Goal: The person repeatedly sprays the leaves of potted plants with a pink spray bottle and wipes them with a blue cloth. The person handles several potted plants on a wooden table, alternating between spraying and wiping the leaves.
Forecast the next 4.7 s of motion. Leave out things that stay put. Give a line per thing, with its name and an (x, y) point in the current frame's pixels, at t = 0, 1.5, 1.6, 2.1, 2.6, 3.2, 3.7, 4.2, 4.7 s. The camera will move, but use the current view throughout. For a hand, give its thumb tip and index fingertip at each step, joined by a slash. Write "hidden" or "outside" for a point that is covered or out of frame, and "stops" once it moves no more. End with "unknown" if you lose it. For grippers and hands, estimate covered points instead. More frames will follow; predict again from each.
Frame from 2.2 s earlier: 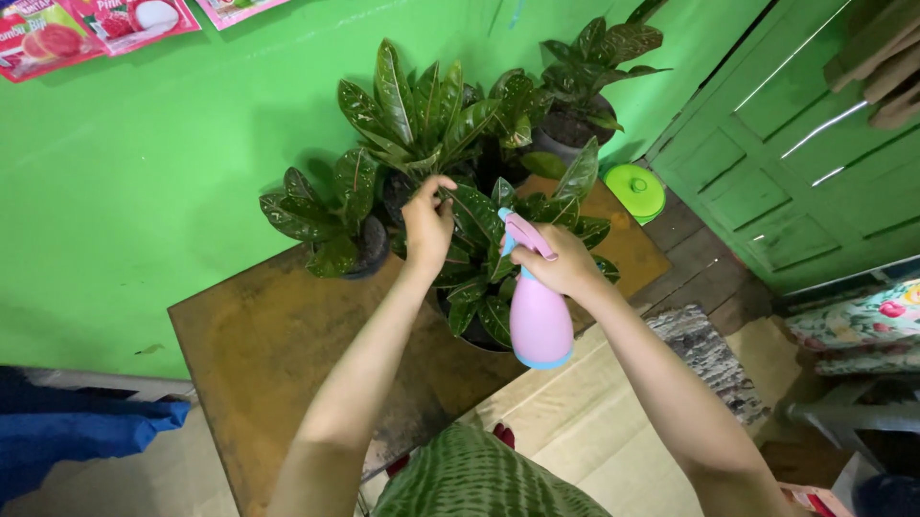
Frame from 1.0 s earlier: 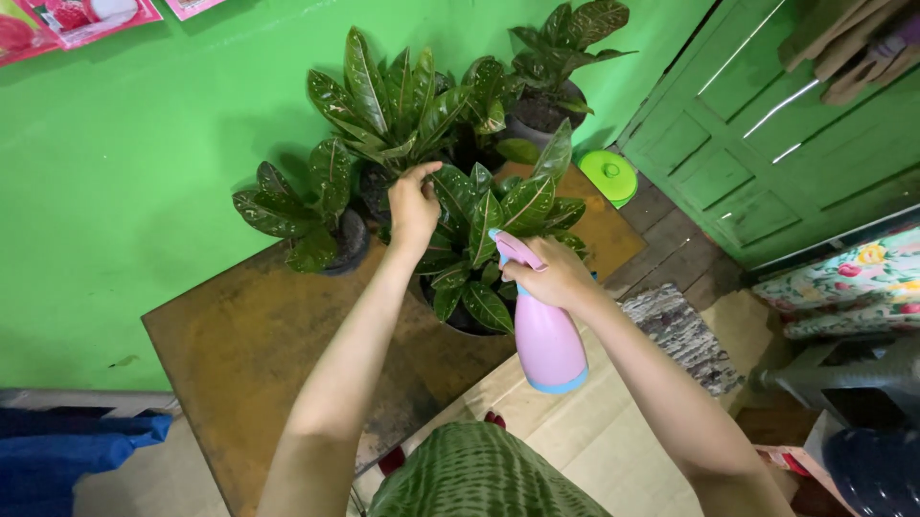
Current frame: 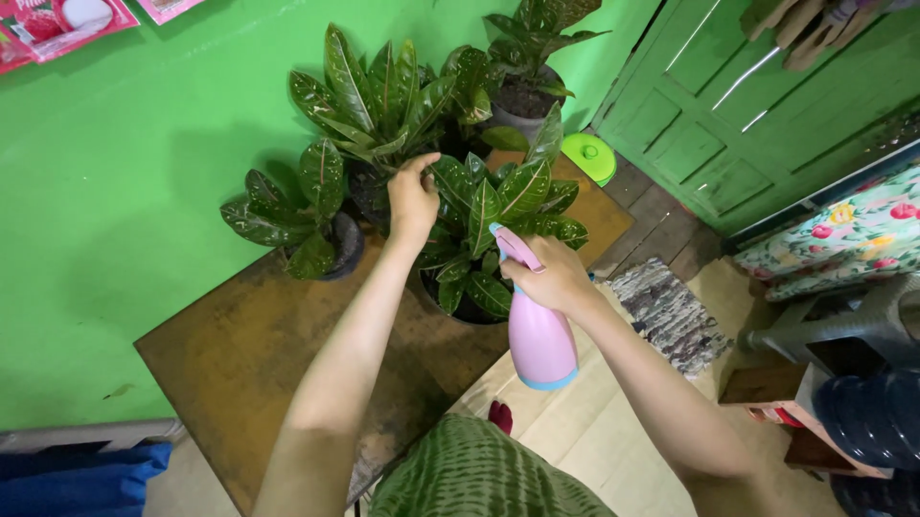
pink spray bottle: (539, 325) (742, 209) (744, 189) (664, 176) (643, 190) (606, 199) stops
blue cloth: hidden hidden hidden hidden hidden (736, 171) (572, 143) (481, 147) (476, 136)
left hand: (429, 179)/(441, 157) (684, 224)/(690, 198) (689, 223)/(689, 199) (621, 231)/(617, 223) (617, 233)/(613, 228) (720, 178)/(738, 152) (581, 143)/(551, 98) (439, 157)/(414, 113) (424, 156)/(421, 144)
right hand: (502, 270)/(520, 277) (711, 180)/(730, 197) (709, 172)/(725, 184) (646, 174)/(654, 177) (627, 202)/(655, 191) (823, 128)/(791, 103) (574, 131)/(605, 63) (474, 143)/(481, 104) (475, 137)/(469, 102)

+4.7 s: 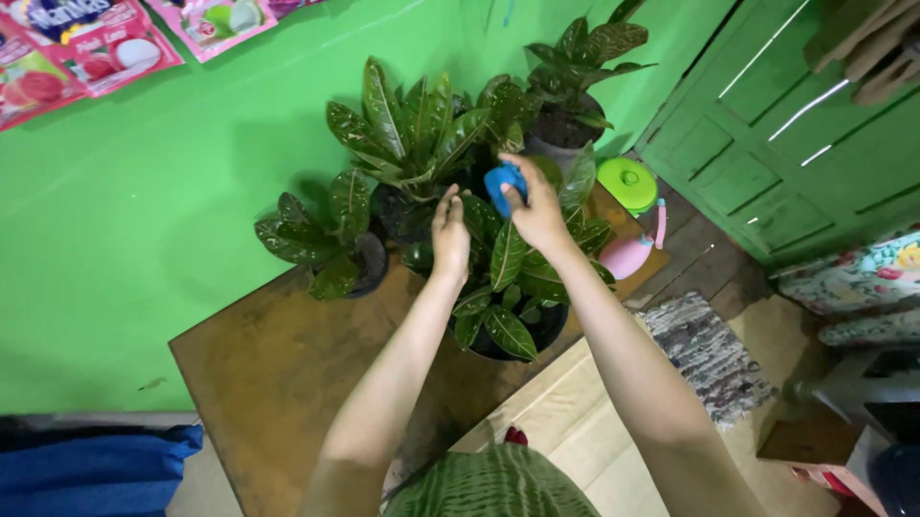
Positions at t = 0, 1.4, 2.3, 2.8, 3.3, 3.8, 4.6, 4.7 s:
blue cloth: (505, 187) (475, 205) (486, 232) (491, 237) (491, 246) (488, 251) (492, 214) (491, 221)
left hand: (454, 199)/(452, 186) (435, 182)/(464, 182) (444, 184)/(469, 176) (458, 181)/(454, 195) (459, 193)/(470, 211) (457, 200)/(462, 218) stops
right hand: (503, 187)/(500, 155) (476, 212)/(463, 188) (480, 239)/(470, 218) (490, 249)/(484, 226) (492, 254)/(480, 237) (490, 262)/(480, 241) (484, 221)/(486, 203) (482, 229)/(483, 211)

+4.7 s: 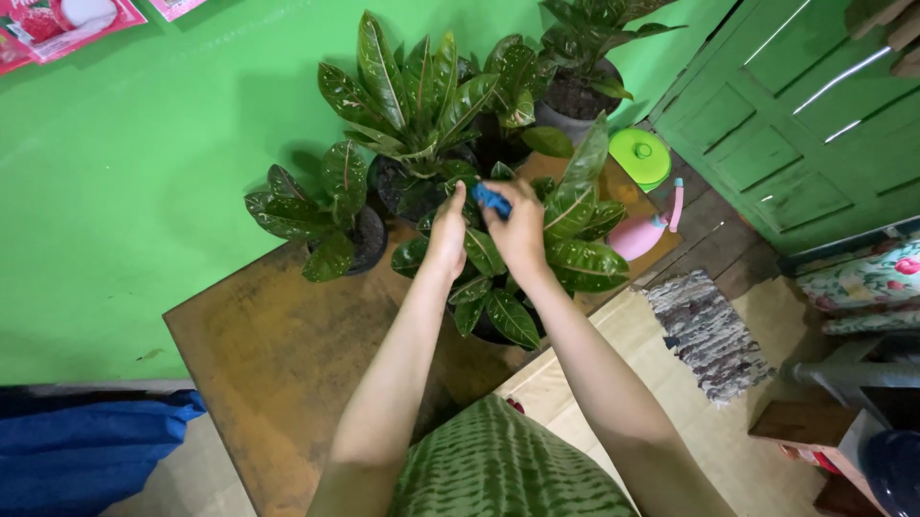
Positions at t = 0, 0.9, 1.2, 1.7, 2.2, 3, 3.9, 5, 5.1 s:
blue cloth: (492, 200) (495, 225) (497, 219) (498, 219) (494, 219) (491, 236) (482, 216) (483, 188) (486, 180)
left hand: (463, 178)/(462, 195) (462, 160)/(462, 178) (457, 175)/(466, 187) (457, 169)/(470, 180) (455, 178)/(462, 192) (468, 158)/(470, 176) (456, 175)/(466, 196) (464, 161)/(467, 176) (465, 163)/(466, 179)
right hand: (482, 208)/(484, 189) (491, 236)/(491, 217) (496, 231)/(496, 211) (499, 230)/(497, 214) (494, 230)/(492, 212) (491, 247)/(496, 229) (480, 224)/(473, 204) (481, 195)/(475, 172) (484, 189)/(476, 167)

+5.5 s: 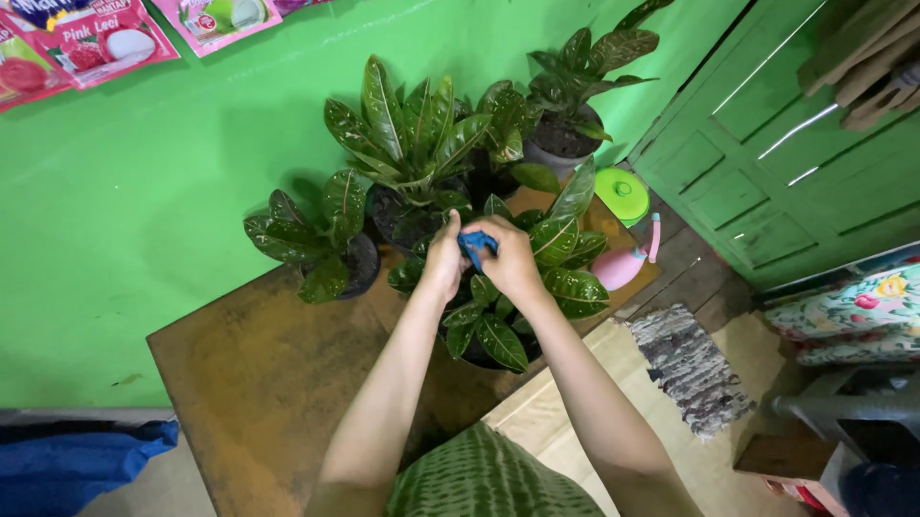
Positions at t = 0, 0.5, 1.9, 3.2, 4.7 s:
blue cloth: (476, 246) (511, 210) (487, 215) (476, 230) (493, 245)
left hand: (452, 208)/(459, 222) (440, 186)/(439, 171) (480, 237)/(490, 207) (470, 249)/(479, 220) (486, 260)/(500, 242)
right hand: (475, 248)/(463, 234) (504, 202)/(506, 182) (484, 221)/(498, 192) (511, 225)/(487, 202) (534, 209)/(509, 219)

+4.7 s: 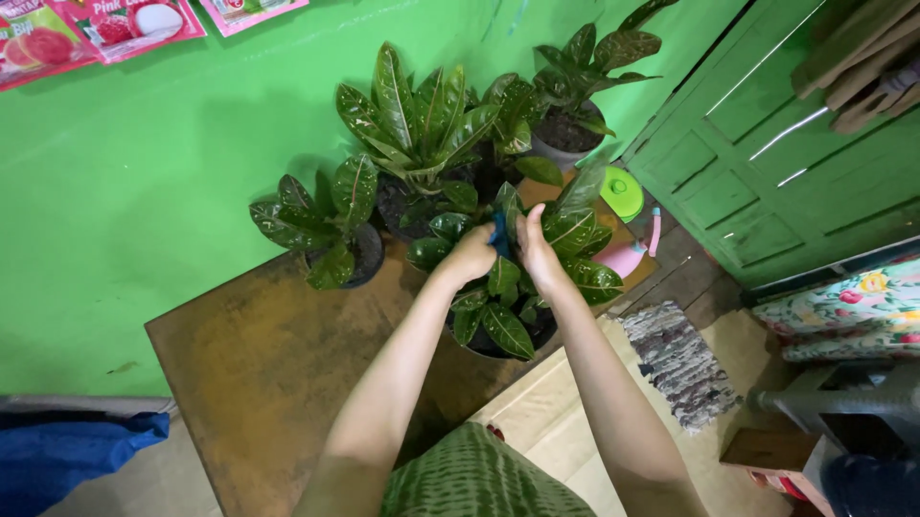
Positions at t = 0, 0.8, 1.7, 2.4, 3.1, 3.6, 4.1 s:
pink spray bottle: (625, 257) (625, 257) (625, 257) (625, 257) (625, 257) (633, 258) (671, 254)
blue cloth: (499, 233) (501, 258) (490, 249) (627, 225) (687, 290) (656, 240) (656, 240)
left hand: (492, 247)/(505, 230) (495, 261)/(510, 258) (487, 249)/(503, 228) (622, 245)/(625, 200) (675, 267)/(679, 243) (637, 249)/(633, 240) (719, 282)/(715, 256)
right hand: (546, 195)/(517, 206) (529, 204)/(497, 203) (502, 209)/(484, 213) (641, 212)/(642, 193) (685, 267)/(686, 260) (621, 253)/(650, 225) (680, 237)/(690, 227)

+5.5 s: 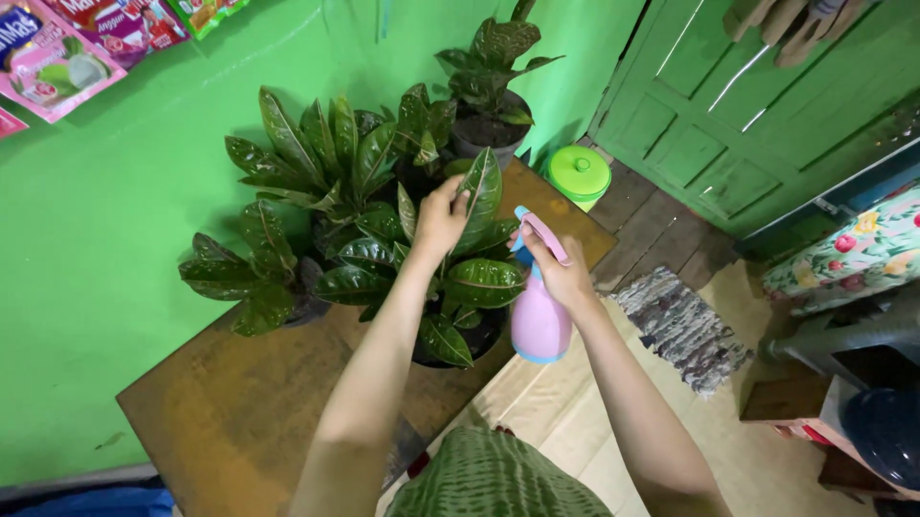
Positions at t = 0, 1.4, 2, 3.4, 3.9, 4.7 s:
pink spray bottle: (539, 304) (544, 330) (548, 333) (546, 327) (550, 339) (588, 276)
left hand: (466, 195)/(471, 178) (448, 187)/(458, 172) (452, 187)/(459, 171) (454, 187)/(463, 170) (450, 187)/(457, 171) (579, 203)/(586, 160)
right hand: (521, 231)/(508, 237) (498, 261)/(520, 297) (498, 262)/(510, 295) (515, 251)/(522, 289) (497, 268)/(516, 306) (596, 217)/(604, 235)

